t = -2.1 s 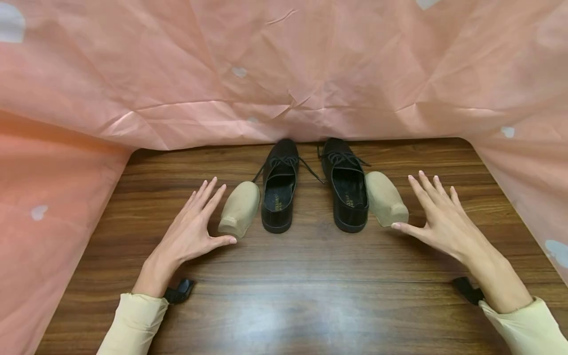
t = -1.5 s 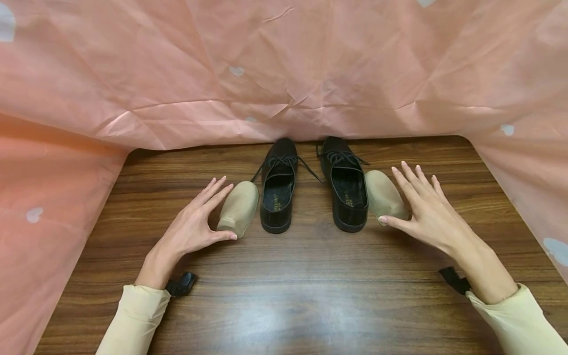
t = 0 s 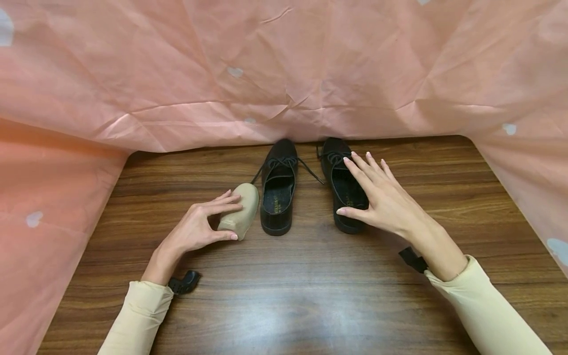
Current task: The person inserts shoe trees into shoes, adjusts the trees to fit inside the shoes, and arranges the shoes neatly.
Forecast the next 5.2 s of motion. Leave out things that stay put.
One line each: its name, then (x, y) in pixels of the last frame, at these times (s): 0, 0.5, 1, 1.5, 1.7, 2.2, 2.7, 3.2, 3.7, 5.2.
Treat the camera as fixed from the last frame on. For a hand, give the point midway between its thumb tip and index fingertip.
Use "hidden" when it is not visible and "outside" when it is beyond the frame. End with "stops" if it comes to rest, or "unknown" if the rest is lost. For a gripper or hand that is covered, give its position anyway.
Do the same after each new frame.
beige shoe tree: (239, 211) (239, 211) (238, 210) (238, 207) (238, 207) (240, 207) (241, 208) (243, 211) (249, 209) (272, 206)
left hand: (246, 222) (246, 224) (245, 220) (244, 214) (243, 214) (243, 217) (244, 218) (244, 220) (250, 217) (273, 209)
right hand: (348, 185) (339, 185) (326, 183) (318, 183) unknown

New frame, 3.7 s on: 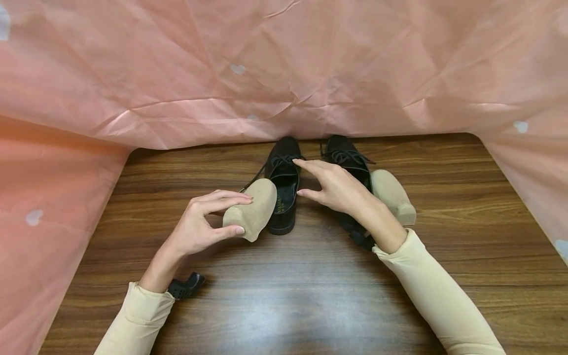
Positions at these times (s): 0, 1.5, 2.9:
beige shoe tree: (252, 209) (276, 206) (283, 196)
left hand: (253, 217) (277, 209) (287, 198)

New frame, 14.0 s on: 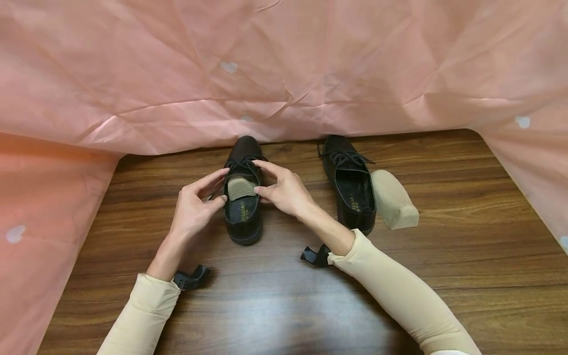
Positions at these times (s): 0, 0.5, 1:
beige shoe tree: (240, 187) (230, 187) (220, 187)
black lace-up shoe: (243, 190) (233, 190) (223, 190)
left hand: (232, 182) (220, 183) (210, 182)
right hand: (257, 175) (246, 176) (236, 175)

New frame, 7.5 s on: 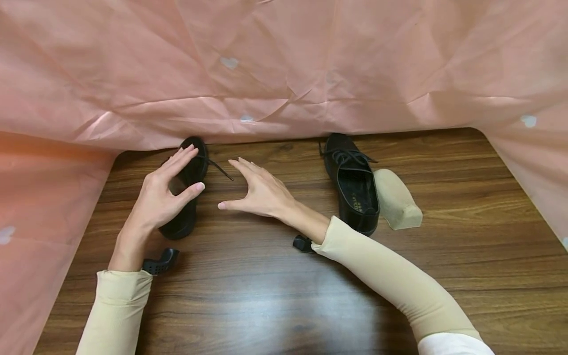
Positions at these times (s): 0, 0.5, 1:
left hand: (206, 167) (222, 170) (238, 172)
right hand: (228, 182) (244, 185) (255, 182)

